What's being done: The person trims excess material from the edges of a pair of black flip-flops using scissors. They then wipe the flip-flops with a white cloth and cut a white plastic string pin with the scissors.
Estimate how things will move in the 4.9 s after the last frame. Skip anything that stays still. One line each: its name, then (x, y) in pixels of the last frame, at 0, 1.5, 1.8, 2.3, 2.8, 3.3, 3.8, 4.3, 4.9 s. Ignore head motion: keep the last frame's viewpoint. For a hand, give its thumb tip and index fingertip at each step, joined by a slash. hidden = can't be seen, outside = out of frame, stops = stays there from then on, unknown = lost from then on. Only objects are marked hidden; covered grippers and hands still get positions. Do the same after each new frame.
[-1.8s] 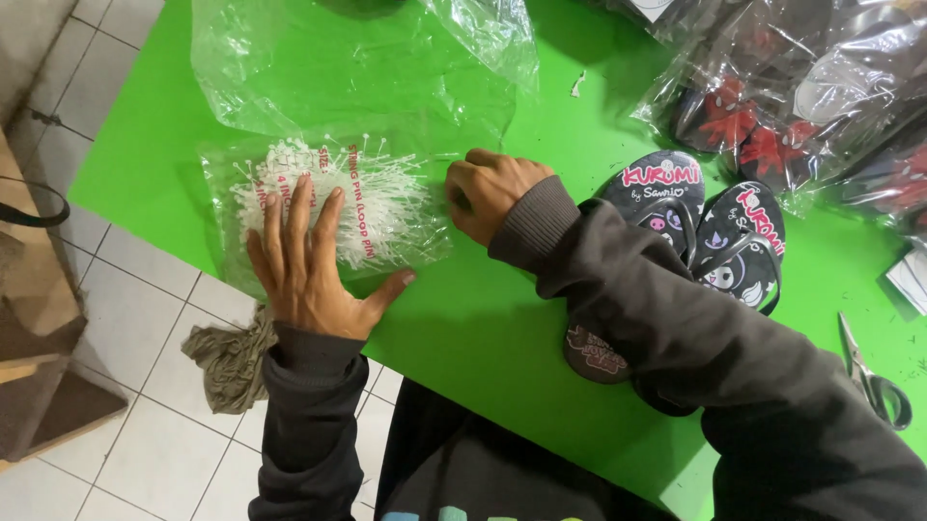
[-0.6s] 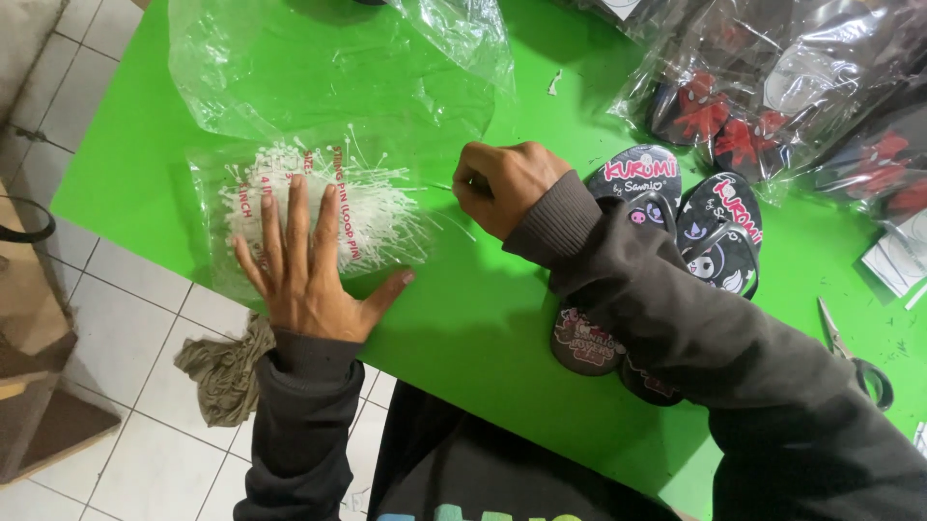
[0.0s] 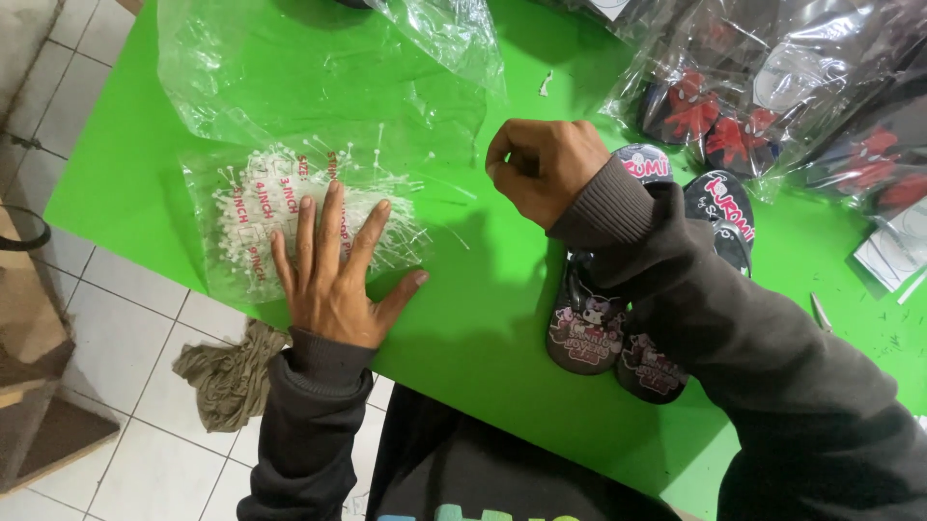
white plastic string pin: hidden (454, 184) (465, 179) (551, 182) (646, 185) (774, 260) (804, 277) (690, 252) (718, 286)
black-handled scissors: (826, 321) (826, 321) (826, 321) (826, 321) hidden hidden hidden (864, 355) (887, 313)
left hand: (426, 275)/(381, 203) (408, 212)/(378, 158) (410, 217)/(380, 159) (412, 218)/(374, 161) (440, 221)/(401, 163) (728, 266)/(749, 258) (758, 269)/(758, 261) (683, 201)/(682, 207) (707, 243)/(714, 258)
right hand: (499, 163)/(495, 174) (474, 181)/(477, 192) (487, 157)/(477, 166) (530, 142)/(516, 146) (683, 175)/(677, 186) (805, 276)/(799, 272) (803, 313)/(803, 280) (861, 399)/(883, 371) (835, 355)/(885, 304)

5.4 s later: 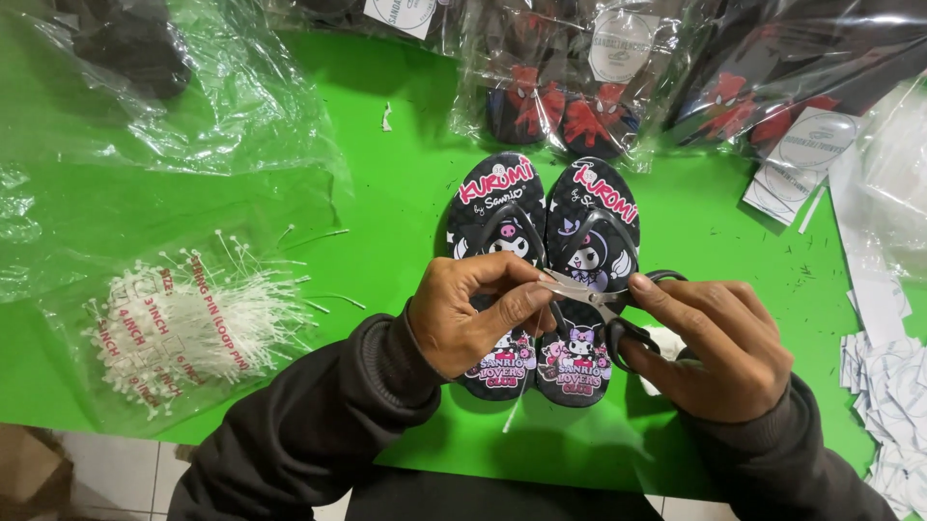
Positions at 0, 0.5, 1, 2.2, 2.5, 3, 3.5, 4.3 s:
white plastic string pin: (532, 352) (528, 348) (502, 331) (505, 336) (538, 350) (535, 348) (526, 339) (505, 346)
left hand: (544, 294)/(550, 302) (544, 295)/(550, 300) (534, 286)/(538, 297) (532, 274)/(529, 281) (543, 287)/(546, 298) (544, 289)/(550, 292) (537, 287)/(554, 302) (527, 291)/(528, 321)
right hand: (619, 322)/(637, 287) (609, 329)/(620, 290) (611, 321)/(620, 291) (605, 326)/(621, 284) (600, 322)/(615, 288) (600, 321)/(609, 290) (607, 339)/(621, 294) (612, 318)/(620, 289)

